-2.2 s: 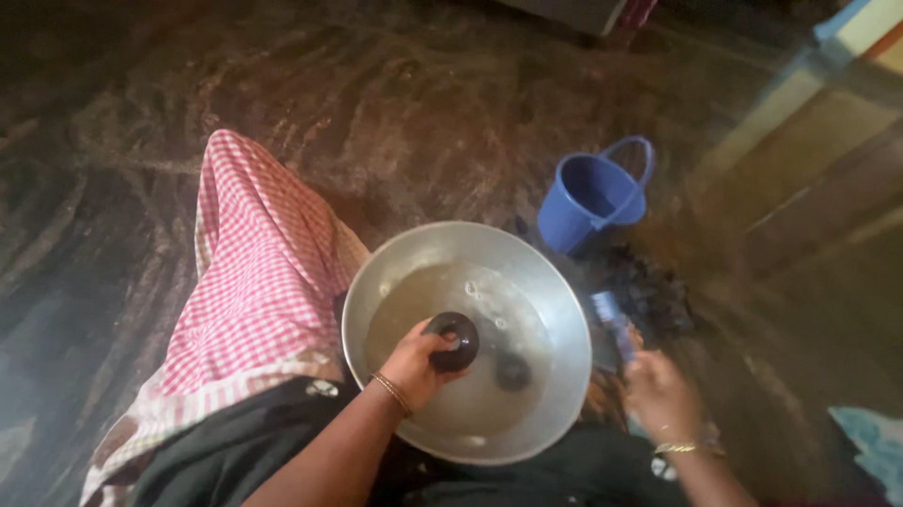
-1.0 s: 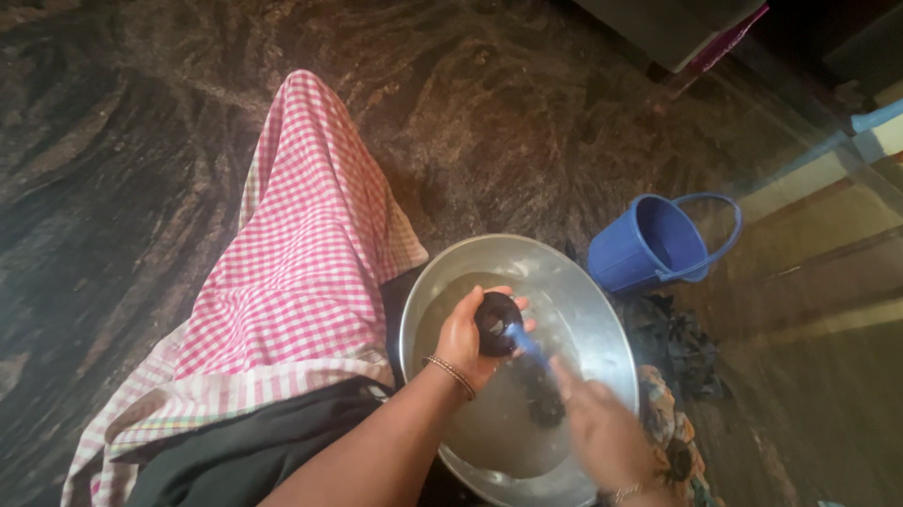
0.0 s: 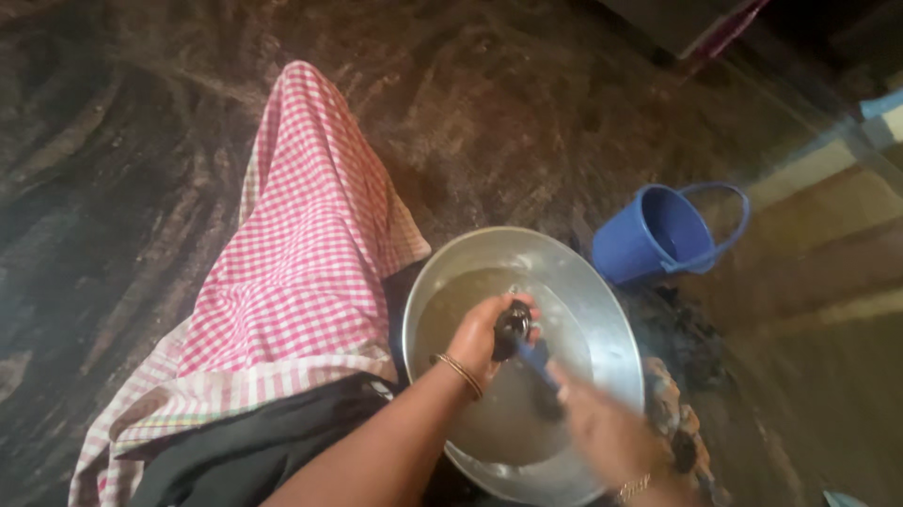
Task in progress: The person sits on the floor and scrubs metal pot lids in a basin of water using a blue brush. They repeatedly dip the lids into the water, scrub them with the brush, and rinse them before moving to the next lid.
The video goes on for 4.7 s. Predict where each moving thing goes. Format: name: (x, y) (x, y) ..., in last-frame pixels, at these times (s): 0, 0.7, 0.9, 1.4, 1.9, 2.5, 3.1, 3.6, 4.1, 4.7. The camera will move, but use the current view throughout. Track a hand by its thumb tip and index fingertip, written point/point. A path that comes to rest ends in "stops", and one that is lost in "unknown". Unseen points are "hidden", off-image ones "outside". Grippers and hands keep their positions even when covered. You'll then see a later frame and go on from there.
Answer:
small round black metal lid: (511, 328) (504, 315) (503, 319) (512, 324) (504, 323) (479, 327) (472, 331) (475, 328) (474, 331) (504, 326)
blue scrub brush: (536, 362) (523, 348) (531, 367) (536, 304) (532, 317) (681, 393) (627, 425) (622, 427) (627, 426) (544, 320)
left hand: (500, 291)/(527, 298) (491, 287)/(523, 289) (483, 288)/(521, 279) (484, 280)/(543, 294) (455, 275)/(525, 296) (446, 281)/(499, 307) (442, 279)/(493, 306) (446, 279)/(496, 308) (445, 281)/(495, 310) (458, 277)/(530, 292)
right hand: (558, 393)/(543, 360) (547, 403)/(533, 383) (556, 404)/(544, 381) (559, 371)/(555, 362) (549, 362)/(542, 358) (681, 426)/(676, 422) (625, 441)/(618, 452) (633, 448)/(621, 442) (628, 443)/(624, 452) (570, 363)/(564, 364)

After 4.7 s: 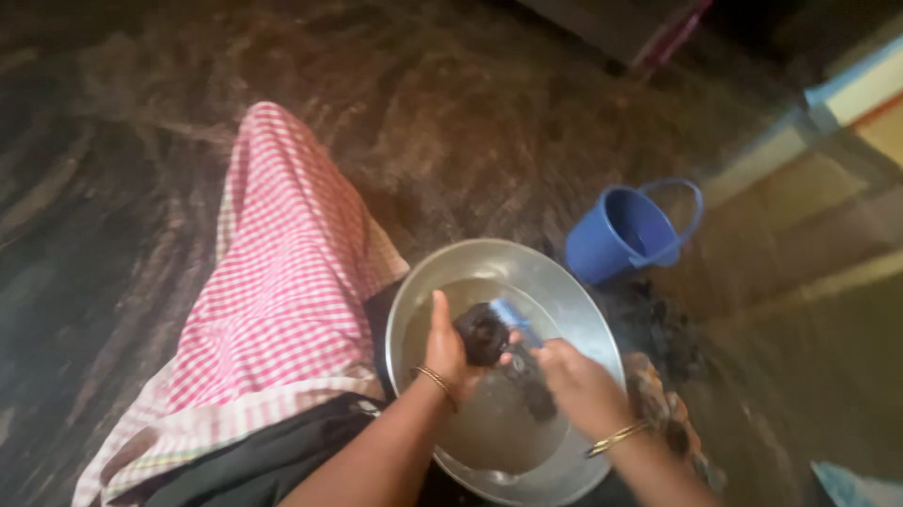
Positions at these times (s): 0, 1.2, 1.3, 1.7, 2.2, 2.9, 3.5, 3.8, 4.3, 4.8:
blue scrub brush: (518, 324) (488, 335) (490, 328) (501, 322) (504, 320) (484, 341) (495, 327) (502, 314) (485, 340) (484, 346)
left hand: (433, 292)/(502, 299) (462, 303)/(500, 294) stops
right hand: (546, 361)/(541, 363) (518, 355)/(513, 350) (519, 357)/(519, 352) (518, 360)/(516, 358) (522, 361)/(519, 366) (515, 361)/(512, 350) (516, 362)/(515, 361) (517, 358)/(517, 359) (515, 364)/(512, 356) (512, 365)/(512, 357)

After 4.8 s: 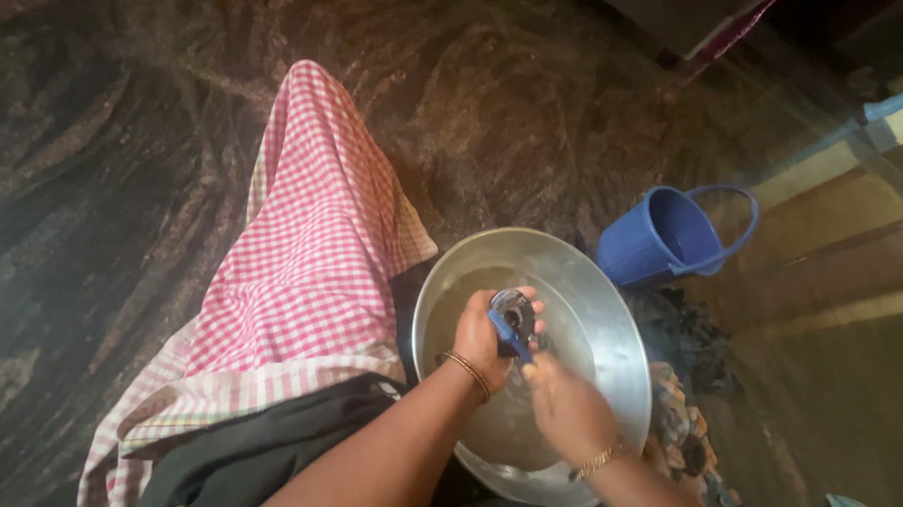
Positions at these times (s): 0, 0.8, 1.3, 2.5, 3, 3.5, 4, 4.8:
blue scrub brush: (511, 337) (509, 337) (524, 327) (525, 326) (525, 322) (543, 302) (555, 305) (538, 312)
left hand: (494, 291)/(533, 291) (496, 294)/(533, 295) (501, 295)/(534, 293) (481, 279)/(526, 294) (491, 279)/(534, 294) (519, 303)/(525, 293) (522, 311)/(530, 298) (528, 321)/(528, 285)
right hand: (539, 360)/(538, 351) (542, 356)/(540, 350) (550, 357)/(555, 358) (556, 355)/(563, 356) (553, 348)/(556, 350) (558, 337)/(562, 342) (575, 344)/(566, 343) (564, 343)/(564, 339)

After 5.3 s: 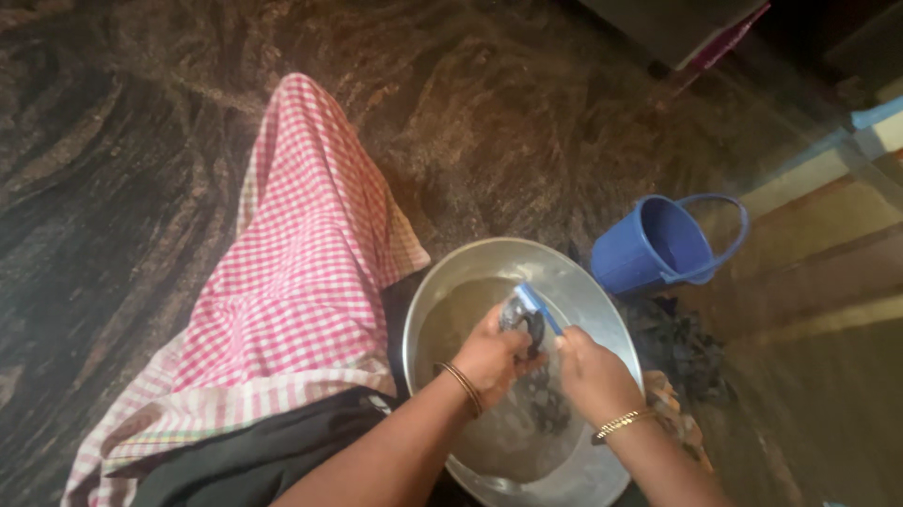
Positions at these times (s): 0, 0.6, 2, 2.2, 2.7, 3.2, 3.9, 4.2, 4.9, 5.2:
blue scrub brush: (539, 308) (535, 315) (530, 336) (546, 318) (544, 318) (537, 325) (534, 336) (526, 336) (542, 314) (548, 314)
left hand: (527, 334)/(529, 298) (537, 348)/(535, 311) (536, 353)/(534, 321) stops

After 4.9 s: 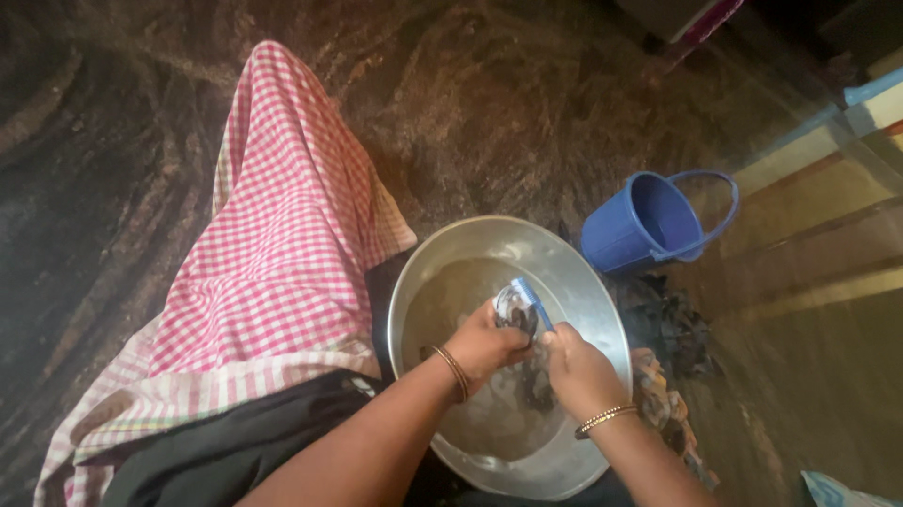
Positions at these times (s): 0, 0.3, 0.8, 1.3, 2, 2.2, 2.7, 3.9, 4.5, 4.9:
blue scrub brush: (533, 303) (539, 303) (525, 315) (514, 330) (533, 319) (536, 310) (517, 322) (531, 311) (533, 307) (525, 319)
left hand: (523, 340)/(523, 309) (524, 343)/(525, 315) (520, 345)/(520, 316) (515, 344)/(515, 314) (501, 344)/(505, 288) (506, 338)/(512, 289) (506, 334)/(508, 302) (514, 329)/(519, 303) (517, 340)/(523, 313) (518, 340)/(522, 321)

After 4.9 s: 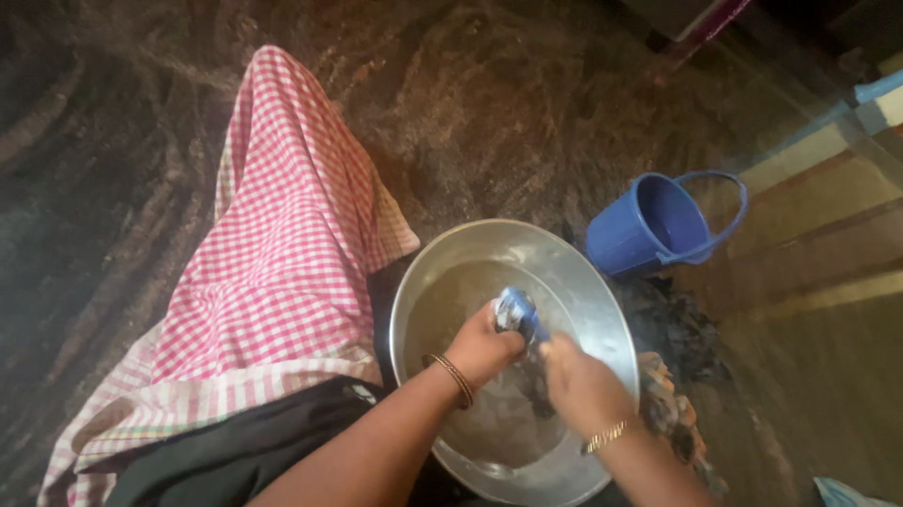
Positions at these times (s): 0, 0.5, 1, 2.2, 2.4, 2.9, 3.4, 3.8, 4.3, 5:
small round black metal lid: (514, 318) (498, 306) (502, 321) (503, 323) (504, 328) (515, 352) (447, 343) (434, 351) (529, 379) (591, 416)
blue scrub brush: (529, 318) (541, 334) (528, 313) (533, 327) (532, 322) (556, 317) (615, 405) (601, 422) (642, 399) (641, 414)
left hand: (522, 339)/(526, 320) (499, 309)/(500, 291) (486, 282)/(508, 297) (493, 281)/(509, 301) (496, 287)/(512, 307) (506, 304)/(518, 329) (441, 300)/(450, 318) (432, 312)/(434, 331) (515, 334)/(532, 346) (577, 367)/(591, 379)
right hand: (551, 349)/(553, 347) (562, 373)/(561, 369) (550, 354)/(545, 335) (554, 369)/(547, 355) (552, 367)/(543, 355) (579, 353)/(578, 337) (623, 428)/(620, 441) (615, 451)/(610, 446) (657, 451)/(649, 406) (657, 477)/(657, 420)

